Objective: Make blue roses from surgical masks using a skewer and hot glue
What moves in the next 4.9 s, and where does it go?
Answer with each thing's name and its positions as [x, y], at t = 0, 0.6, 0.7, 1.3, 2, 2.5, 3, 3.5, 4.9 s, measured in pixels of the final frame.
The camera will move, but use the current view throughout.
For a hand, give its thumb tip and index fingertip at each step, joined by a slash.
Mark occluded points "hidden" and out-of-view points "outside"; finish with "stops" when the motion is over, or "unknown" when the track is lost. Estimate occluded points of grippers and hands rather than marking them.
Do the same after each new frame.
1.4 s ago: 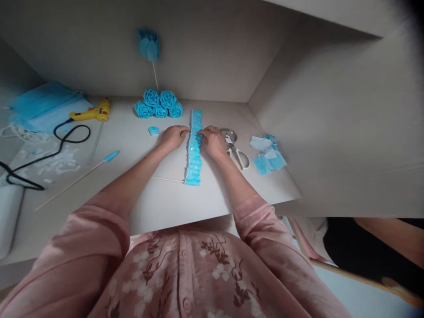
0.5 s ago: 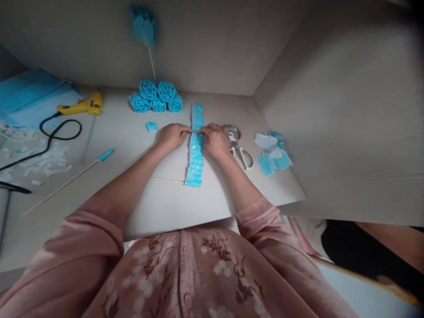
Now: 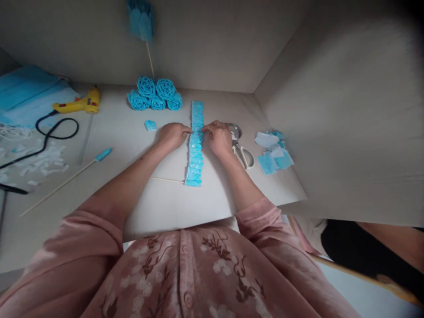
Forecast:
wooden skewer with blue bud: [69, 180] [69, 180] [69, 180] [69, 180] [69, 180] [69, 180] [69, 180] [69, 180] [133, 160]
left hand: [185, 132]/[192, 131] [183, 131]/[192, 129] [183, 130]/[191, 129] [184, 132]/[193, 132] [184, 132]/[192, 132] [182, 129]/[188, 126] [184, 128]/[188, 129] [183, 127]/[185, 131] [162, 140]/[161, 147]
right hand: [212, 132]/[201, 131] [209, 130]/[202, 129] [206, 130]/[200, 131] [200, 131]/[197, 133] [209, 133]/[200, 133] [217, 126]/[208, 123] [222, 127]/[212, 120] [229, 165]/[228, 158] [189, 151]/[182, 136]

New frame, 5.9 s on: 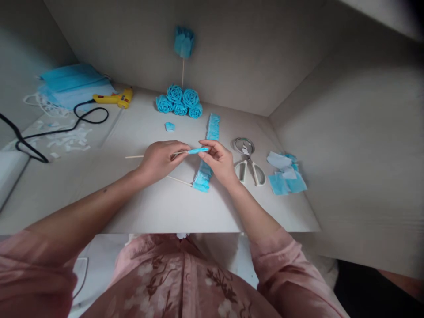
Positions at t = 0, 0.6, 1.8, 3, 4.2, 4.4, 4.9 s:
wooden skewer with blue bud: [168, 154] [167, 157] [170, 154] [96, 161] [102, 166] [102, 166] [98, 160]
left hand: [186, 152]/[190, 152] [186, 153]/[187, 156] [187, 152]/[189, 154] [124, 152]/[115, 150] [134, 124]/[127, 129] [125, 131]/[120, 136] [121, 150]/[119, 149]
right hand: [197, 153]/[197, 145] [193, 155]/[193, 150] [196, 153]/[194, 153] [219, 136]/[212, 134] [215, 139]/[209, 137] [215, 139]/[209, 137] [190, 122]/[186, 125]

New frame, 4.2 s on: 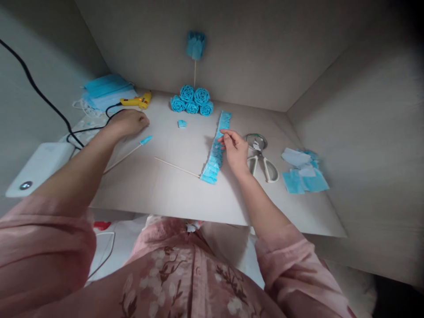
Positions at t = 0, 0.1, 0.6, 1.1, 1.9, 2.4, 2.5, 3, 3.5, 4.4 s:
wooden skewer with blue bud: [126, 157] [126, 157] [122, 152] [127, 146] [180, 144] [186, 152] [185, 152] stops
small blue mask petal: [182, 124] [182, 124] [182, 124] [192, 127] [220, 137] [216, 146] [215, 147] [212, 147] [211, 149] [211, 151]
left hand: [152, 122]/[146, 127] [144, 128]/[140, 132] [141, 145]/[139, 144] [148, 141]/[150, 141] [201, 148]/[201, 150] [205, 157]/[205, 159] [205, 157]/[204, 159] [204, 155]/[199, 160] [204, 155]/[199, 159] [202, 153]/[200, 154]
right hand: [224, 133]/[218, 132] [224, 133]/[218, 132] [201, 119]/[197, 122] unknown

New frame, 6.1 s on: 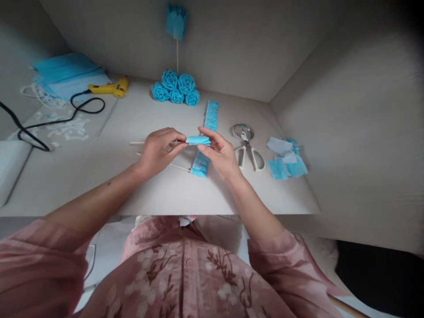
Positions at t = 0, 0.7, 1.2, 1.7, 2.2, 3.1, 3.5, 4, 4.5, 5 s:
left hand: [187, 142]/[184, 144] [192, 148]/[188, 151] [192, 149]/[188, 151] [191, 148]/[191, 151] [190, 148]/[192, 150] [189, 144]/[191, 144] [191, 145]/[190, 146] [191, 146]/[190, 147] [190, 146]/[190, 147] [189, 144]/[189, 143]
right hand: [196, 145]/[196, 129] [198, 142]/[198, 145] [201, 139]/[201, 145] [199, 141]/[206, 152] [201, 139]/[210, 152] [214, 131]/[200, 141] [195, 149]/[199, 145] [194, 150]/[196, 138] [194, 149]/[198, 142] [195, 147]/[198, 143]

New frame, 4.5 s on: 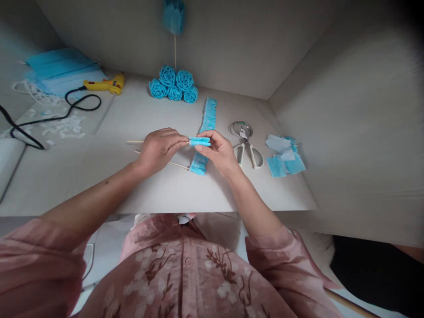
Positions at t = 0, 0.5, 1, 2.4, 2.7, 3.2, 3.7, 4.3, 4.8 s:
wooden skewer with blue bud: [169, 142] [170, 144] [170, 144] [167, 138] [170, 142] [161, 145] [152, 141] [151, 142] [153, 144]
small blue mask petal: [200, 141] [199, 141] [199, 140] [192, 133] [194, 139] [197, 145] [188, 138] [187, 139] [189, 142]
left hand: [189, 144]/[188, 145] [188, 141]/[188, 141] [187, 141]/[190, 140] [183, 137]/[181, 136] [187, 143]/[184, 142] [186, 146]/[186, 147] [181, 138]/[180, 139] [178, 139]/[179, 141] [180, 140]/[182, 143]
right hand: [193, 146]/[196, 139] [193, 145]/[196, 140] [192, 147]/[195, 135] [211, 131]/[203, 125] [206, 134]/[200, 135] [228, 167]/[219, 160] [280, 163]/[273, 156] [261, 134]/[253, 130] [249, 127]/[244, 129]

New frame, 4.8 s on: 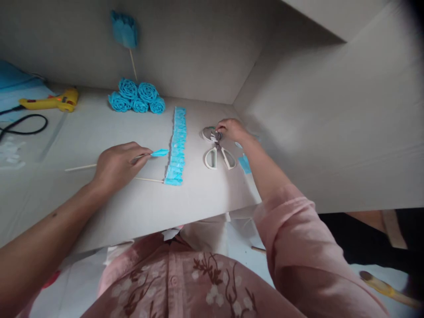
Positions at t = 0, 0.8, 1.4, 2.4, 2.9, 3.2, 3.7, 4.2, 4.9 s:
wooden skewer with blue bud: [119, 162] [120, 162] [129, 161] [134, 167] [134, 165] [133, 164] stops
small blue mask petal: [160, 154] [162, 154] [170, 159] [174, 171] [176, 170] [175, 169] stops
tiny white adhesive piece: hidden [221, 130] [209, 129] [171, 162] [178, 155] [176, 161] hidden hidden hidden
left hand: [149, 154]/[152, 155] [150, 154]/[153, 156] [157, 159]/[159, 160] [164, 170]/[167, 170] [164, 169]/[166, 171] [164, 170]/[164, 171] [161, 167]/[160, 173] stops
right hand: [219, 131]/[215, 133] [222, 129]/[219, 131] [211, 129]/[210, 132] [175, 161]/[173, 165] [181, 156]/[178, 159] [180, 159]/[177, 167] [174, 162]/[175, 170] [174, 158]/[175, 166] [174, 163]/[175, 168]

